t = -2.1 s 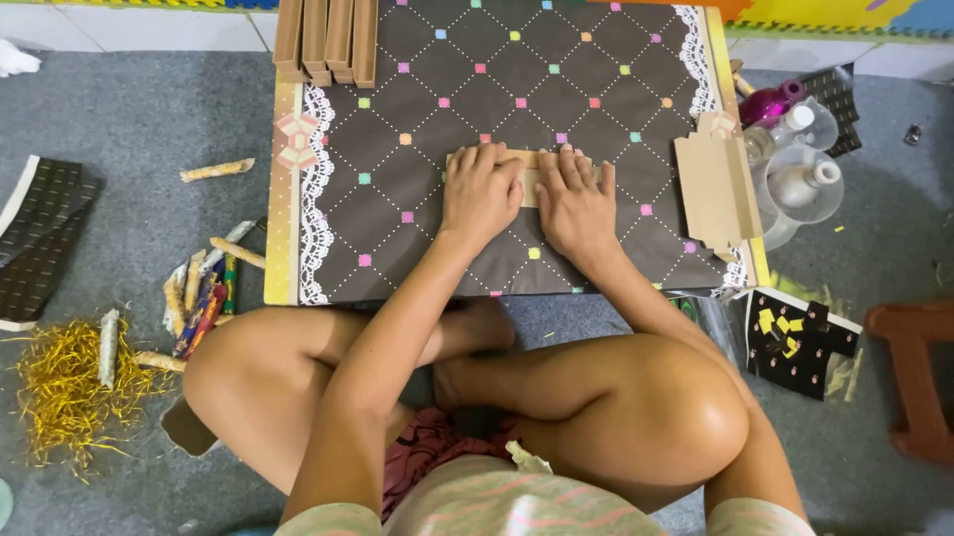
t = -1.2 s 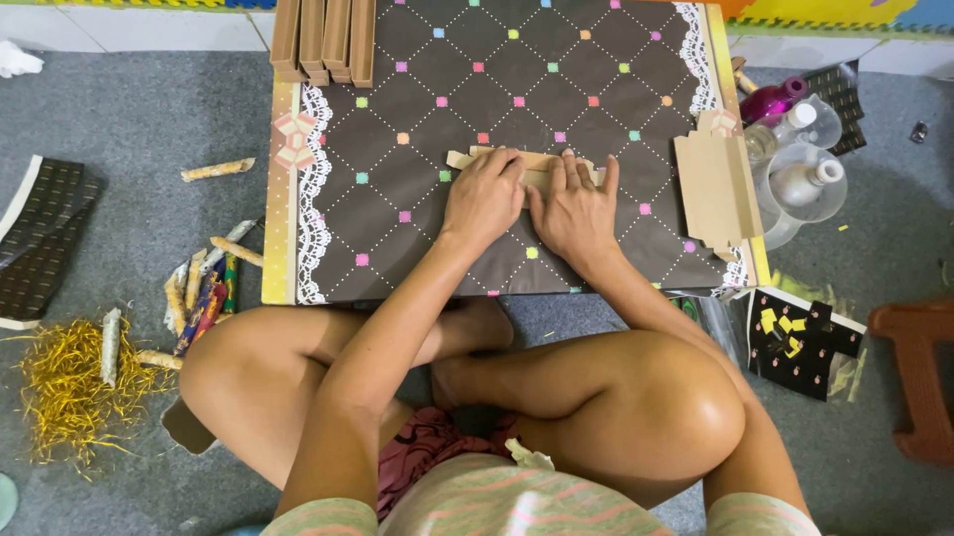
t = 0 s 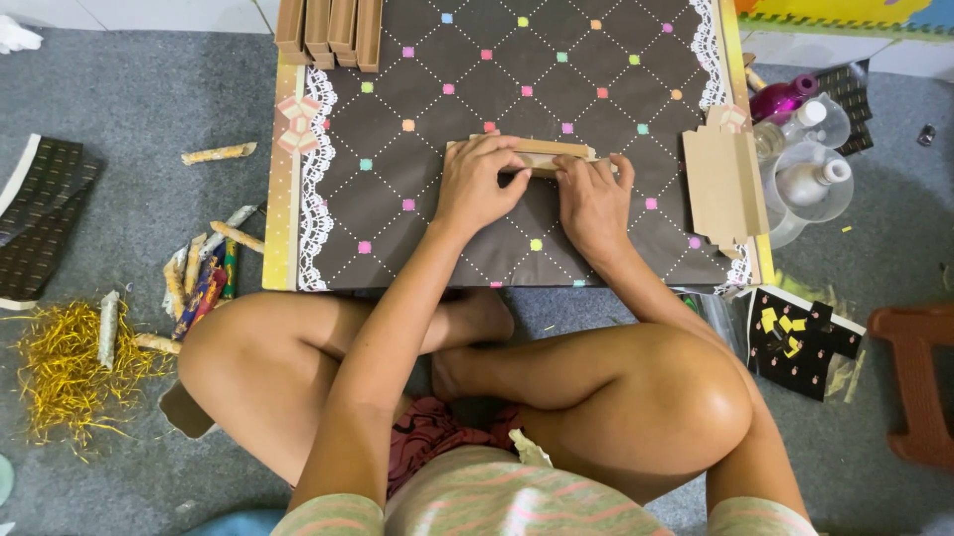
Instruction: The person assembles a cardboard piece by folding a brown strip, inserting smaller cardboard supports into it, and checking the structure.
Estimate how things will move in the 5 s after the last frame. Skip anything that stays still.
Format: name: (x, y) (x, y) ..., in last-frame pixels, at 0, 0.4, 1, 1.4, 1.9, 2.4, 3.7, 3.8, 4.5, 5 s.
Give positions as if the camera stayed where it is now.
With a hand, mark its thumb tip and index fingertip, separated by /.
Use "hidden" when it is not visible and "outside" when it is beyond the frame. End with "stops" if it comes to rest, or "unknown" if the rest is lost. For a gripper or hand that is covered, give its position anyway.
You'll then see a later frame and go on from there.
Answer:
left hand: (527, 176)/(521, 170) (521, 174)/(519, 156) (514, 171)/(523, 147) (517, 167)/(530, 152) (524, 177)/(527, 164) (550, 195)/(536, 151) (543, 190)/(542, 152) (546, 189)/(547, 157) (541, 191)/(541, 157) (536, 193)/(515, 146)
right hand: (561, 172)/(559, 164) (550, 174)/(548, 169) (541, 185)/(544, 174) (541, 186)/(545, 167) (536, 186)/(540, 151) (540, 190)/(543, 150) (541, 193)/(557, 149) (542, 194)/(558, 149) (544, 196)/(546, 156) (542, 194)/(566, 150)

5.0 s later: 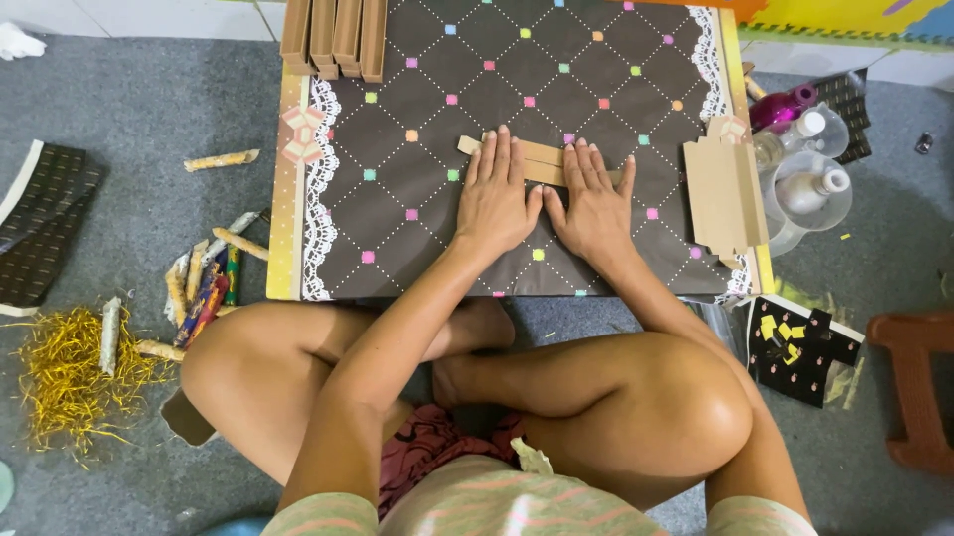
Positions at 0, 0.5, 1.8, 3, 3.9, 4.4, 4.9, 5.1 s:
left hand: (538, 191)/(518, 144) (542, 191)/(542, 151) (538, 188)/(533, 148) (531, 169)/(526, 165) (530, 158)/(520, 156) (531, 160)/(524, 158) (529, 162)/(526, 158) (533, 165)/(530, 163)
right hand: (544, 192)/(567, 148) (547, 194)/(548, 156) (552, 187)/(566, 144) (556, 179)/(559, 164) (561, 170)/(562, 159) (558, 165)/(561, 160) (560, 149)/(561, 139) (560, 155)/(563, 142)

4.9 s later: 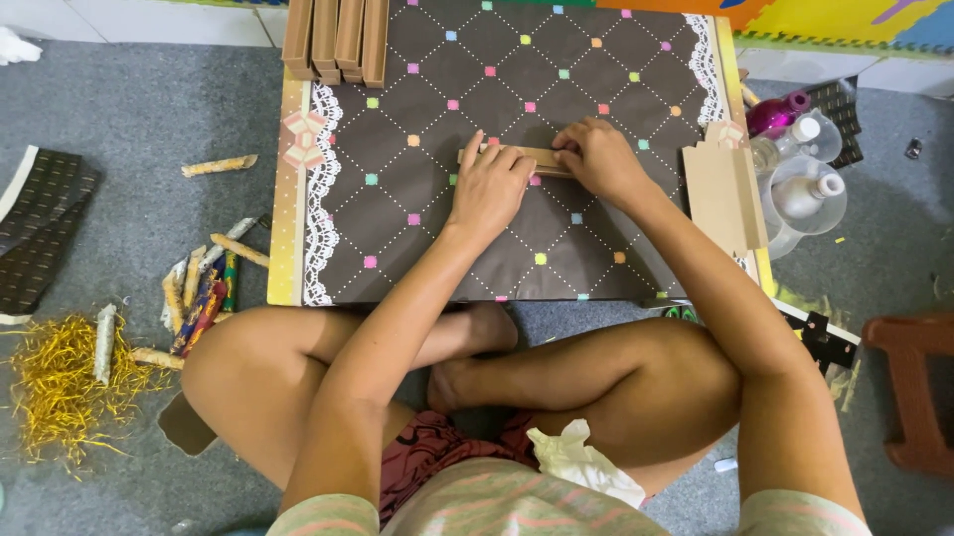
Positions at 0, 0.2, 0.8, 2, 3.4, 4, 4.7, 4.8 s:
right hand: (560, 157)/(561, 147) (560, 163)/(563, 150) (564, 167)/(569, 161) (555, 171)/(564, 170) (550, 172)/(557, 164) stops

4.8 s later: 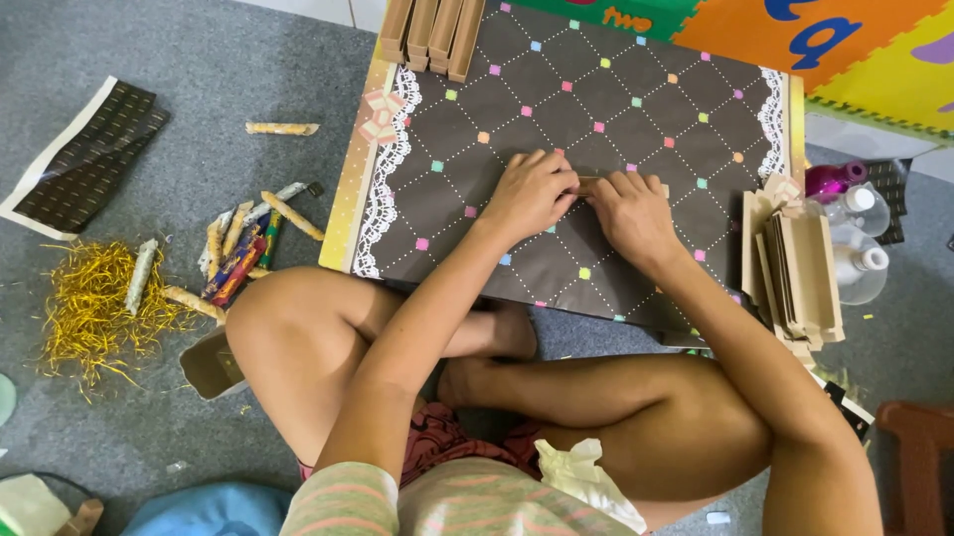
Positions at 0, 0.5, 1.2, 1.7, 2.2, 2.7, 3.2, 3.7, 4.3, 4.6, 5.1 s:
brown cardboard strip box: (583, 186) (585, 184) (594, 184) (598, 194) (598, 197) (601, 197) (603, 198) (605, 191) (597, 195) (599, 198) (593, 192)
left hand: (569, 198)/(567, 193) (569, 197)/(564, 194) (572, 190)/(570, 188) (580, 198)/(582, 197) (583, 209)/(587, 197) (581, 204)/(589, 200) (579, 203)/(590, 199) (582, 195)/(589, 196) (580, 202)/(587, 194) (585, 197)/(595, 184) (571, 187)/(574, 192)
right hand: (590, 198)/(597, 195) (595, 195)/(603, 196) (612, 201)/(620, 195) (619, 192)/(627, 181) (613, 197)/(619, 193) (620, 197)/(626, 193) (953, 121)/(934, 117) (638, 141)/(629, 148) (602, 206)/(603, 200) (605, 206)/(608, 208) (604, 198)/(605, 204)

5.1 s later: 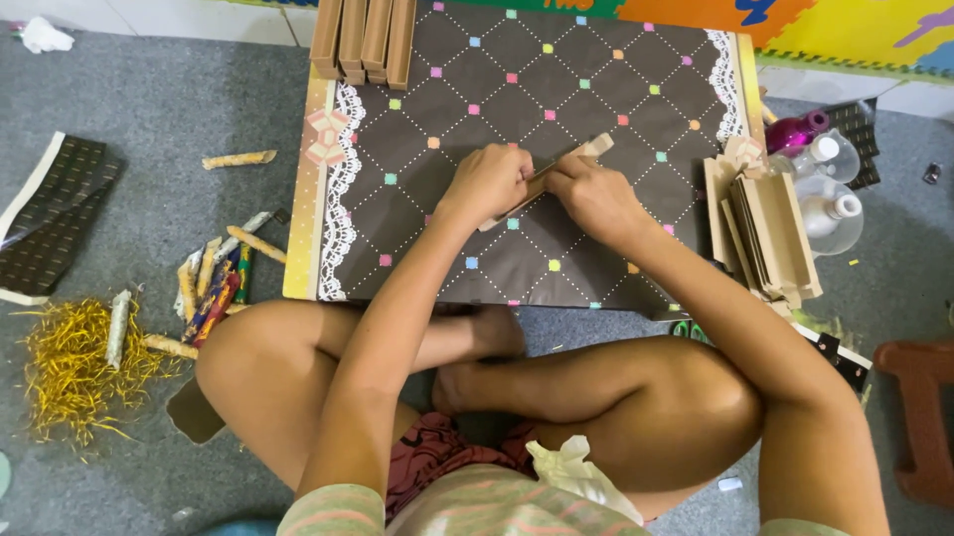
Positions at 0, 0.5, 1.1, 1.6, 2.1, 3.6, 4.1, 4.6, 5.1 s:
brown cardboard strip box: (543, 182) (536, 187) (543, 194) (541, 200) (539, 209) (545, 214) stops
left hand: (521, 180)/(525, 184) (527, 185)/(530, 169) (542, 190)/(533, 162) (543, 201)/(538, 157) (547, 210)/(540, 163) (540, 215)/(543, 161) (552, 216)/(542, 164) (549, 213)/(543, 160) (547, 210)/(550, 161)
right hand: (554, 186)/(557, 191) (550, 197)/(545, 197) (553, 183)/(570, 144) (551, 191)/(555, 148) (555, 173)/(562, 149) (550, 167)/(553, 156) (555, 162)/(555, 159) stops

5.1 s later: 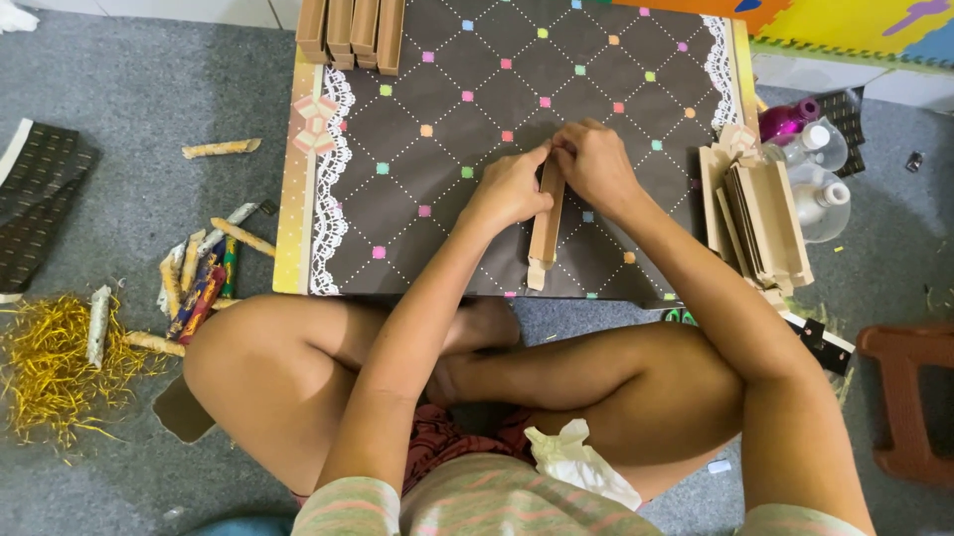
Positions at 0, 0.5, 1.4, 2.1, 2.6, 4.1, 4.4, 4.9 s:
brown cardboard strip box: (549, 205) (560, 208) (539, 167) (536, 176) (538, 180) (535, 189) stops
left hand: (547, 199)/(550, 149) (536, 181)/(548, 165) (516, 195)/(517, 157) (540, 242)/(524, 213) (536, 141)/(528, 127) stops
right hand: (561, 151)/(556, 146) (546, 167)/(553, 152) (551, 185)/(548, 144) (529, 180)/(548, 147) (538, 182)/(550, 147) (550, 136)/(556, 118) (548, 138)/(549, 126) (551, 136)/(550, 129)

